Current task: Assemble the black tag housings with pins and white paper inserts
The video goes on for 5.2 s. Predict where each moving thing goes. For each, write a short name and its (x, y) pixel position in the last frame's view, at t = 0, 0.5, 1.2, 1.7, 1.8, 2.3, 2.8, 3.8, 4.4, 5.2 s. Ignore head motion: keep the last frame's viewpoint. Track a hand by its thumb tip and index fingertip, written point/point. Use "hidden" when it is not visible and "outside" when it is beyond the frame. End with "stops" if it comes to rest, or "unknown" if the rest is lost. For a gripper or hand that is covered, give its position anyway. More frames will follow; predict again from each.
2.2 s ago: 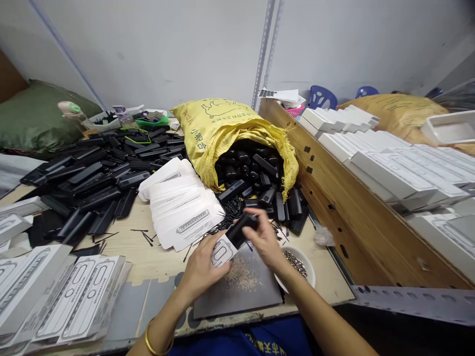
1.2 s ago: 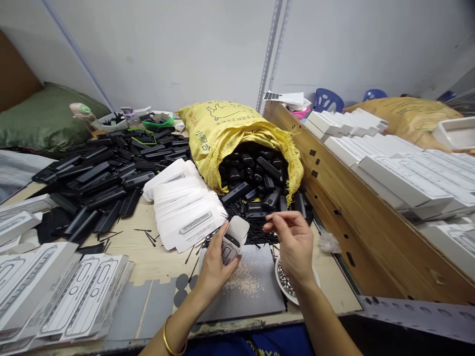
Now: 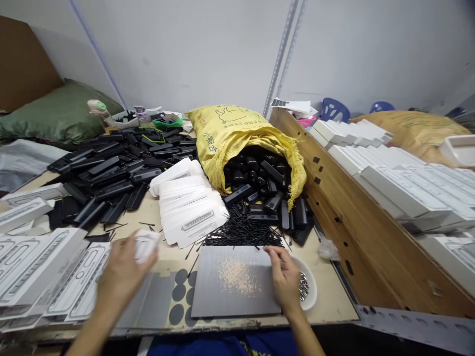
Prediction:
white printed carton: (145, 245) (102, 278) stops
black plastic housing: (237, 194) (242, 191) (222, 241) (223, 246) (224, 247) (228, 247) (252, 242) (254, 244) (254, 244) (252, 231)
white printed carton: hidden hidden hidden hidden hidden (199, 218) (199, 218) (202, 259) (222, 288) (212, 259)
left hand: (159, 246)/(145, 231) (236, 201)/(233, 192) (212, 232)/(215, 228) (214, 239)/(216, 233) (215, 240)/(217, 234) (219, 237)/(219, 234) (256, 241)/(253, 231) (215, 231)/(228, 238) (231, 252)/(214, 233) (229, 269)/(221, 243)
right hand: (273, 253)/(266, 249) (286, 265)/(283, 270) (250, 254)/(248, 255) (248, 257)/(244, 260) (249, 260)/(244, 260) (255, 262)/(247, 261) (282, 240)/(277, 239) (227, 223)/(235, 224) (236, 237)/(236, 238) (241, 247)/(241, 239)

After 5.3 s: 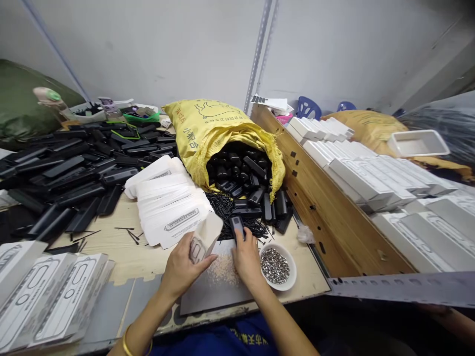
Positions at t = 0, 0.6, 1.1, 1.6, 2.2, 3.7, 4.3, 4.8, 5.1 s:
black plastic housing: (238, 230) (194, 233) (214, 230) (216, 233) hidden hidden hidden hidden hidden
white printed carton: (203, 240) (192, 239) (214, 233) (217, 235) (202, 239) hidden hidden hidden hidden
black plastic housing: (255, 198) (255, 198) (255, 198) (255, 198) (255, 198) (260, 193) (218, 231) (215, 243) (216, 243)
left hand: (215, 256)/(203, 235) (206, 247)/(195, 230) (220, 241)/(208, 219) (222, 244)/(211, 217) (216, 248)/(203, 221) (263, 201)/(255, 194) (206, 219)/(210, 219) (205, 235)/(209, 230) (205, 237)/(209, 232)
right hand: (234, 244)/(233, 231) (228, 221)/(231, 226) (239, 225)/(236, 226) (240, 214)/(244, 204) (210, 237)/(205, 235) (269, 260)/(264, 262) (253, 248)/(254, 248) (241, 250)/(237, 252) (244, 251)/(240, 254)

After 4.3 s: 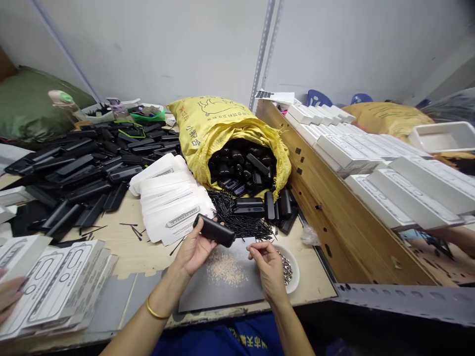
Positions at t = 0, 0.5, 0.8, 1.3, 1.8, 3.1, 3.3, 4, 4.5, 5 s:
black plastic housing: (215, 230) (210, 243) (211, 243) (207, 243) (207, 245) (194, 235) stops
white printed carton: (182, 218) (182, 218) (182, 218) (182, 218) (182, 218) (183, 218) (180, 220) (201, 282) (202, 292) (202, 306)
left hand: (204, 217)/(209, 217) (203, 233)/(207, 229) (203, 235)/(207, 231) (201, 235)/(202, 230) (204, 234)/(200, 229) (182, 228)/(178, 214) (184, 225)/(182, 217) (215, 253)/(209, 230) (216, 260)/(196, 232) (203, 301)/(201, 270)
right hand: (252, 248)/(253, 249) (238, 250)/(235, 252) (242, 251)/(237, 254) (232, 253)/(232, 253) (237, 255)/(230, 261) (205, 218)/(205, 214) (206, 211)/(207, 211) (219, 236)/(218, 243) (215, 239)/(212, 243) unknown

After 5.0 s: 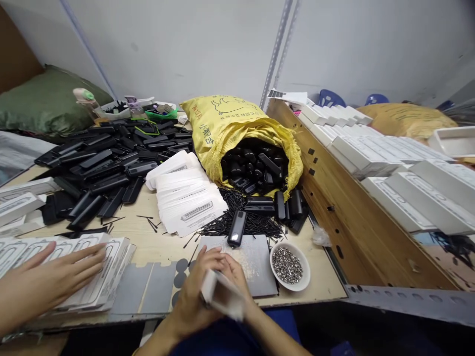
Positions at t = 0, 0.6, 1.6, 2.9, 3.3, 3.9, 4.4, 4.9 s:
black plastic housing: (237, 227) (240, 217) (231, 232) hidden hidden hidden hidden hidden
white printed carton: (221, 293) (215, 246) (228, 239) hidden (102, 262) stops
black plastic housing: (260, 201) (260, 201) (260, 201) (260, 201) (261, 198) (252, 209) (222, 234) (235, 239)
left hand: (219, 289)/(217, 260) (219, 252)/(218, 229) (226, 249)/(230, 219) unknown

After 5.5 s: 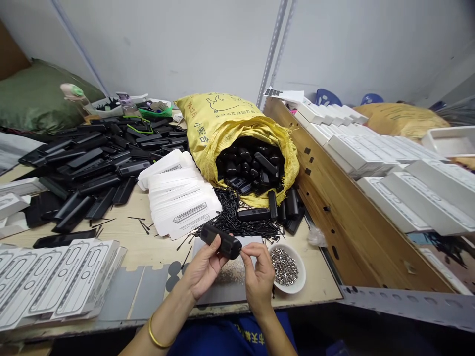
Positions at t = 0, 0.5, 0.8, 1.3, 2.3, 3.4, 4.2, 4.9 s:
black plastic housing: (221, 241) (213, 244) (244, 234) (239, 237) (239, 237) (239, 237) (197, 232) (220, 226)
white printed carton: (190, 214) (190, 214) (190, 214) (192, 211) (215, 263) (198, 250) (187, 251) (219, 231)
left hand: (220, 237)/(225, 234) (230, 251)/(225, 236) (247, 242)/(243, 222) (186, 222)/(186, 208) (221, 232)/(209, 214) (212, 262)/(205, 235) (199, 255)/(192, 229) (224, 237)/(218, 209)
right hand: (245, 254)/(242, 256) (253, 254)/(257, 247) (253, 227)/(250, 227) (211, 212)/(212, 210) (225, 219)/(223, 217) (216, 253)/(218, 253) (222, 220)/(223, 223) (250, 207)/(252, 197)

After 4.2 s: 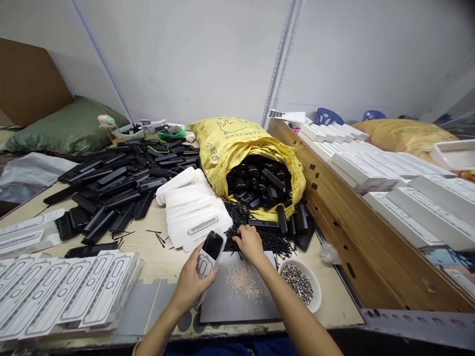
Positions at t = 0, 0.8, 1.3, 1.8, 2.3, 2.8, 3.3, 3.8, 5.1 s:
black plastic housing: (212, 245) (234, 240) hidden hidden hidden hidden hidden hidden hidden
white printed carton: (206, 263) (234, 244) (232, 250) (221, 249) hidden hidden hidden hidden hidden
black plastic housing: (263, 225) (263, 225) (263, 225) (263, 225) (263, 225) (265, 226) (254, 219) (243, 238) (236, 249)
left hand: (215, 268)/(208, 242) (238, 251)/(232, 224) (241, 259)/(231, 230) (224, 252)/(214, 234) unknown
right hand: (235, 234)/(236, 237) (263, 221)/(264, 212) (235, 243)/(232, 243) (240, 260)/(239, 244) (292, 278)/(289, 282) (299, 267)/(299, 267) (276, 256)/(276, 253) (271, 253)/(267, 253) (260, 266)/(257, 268)

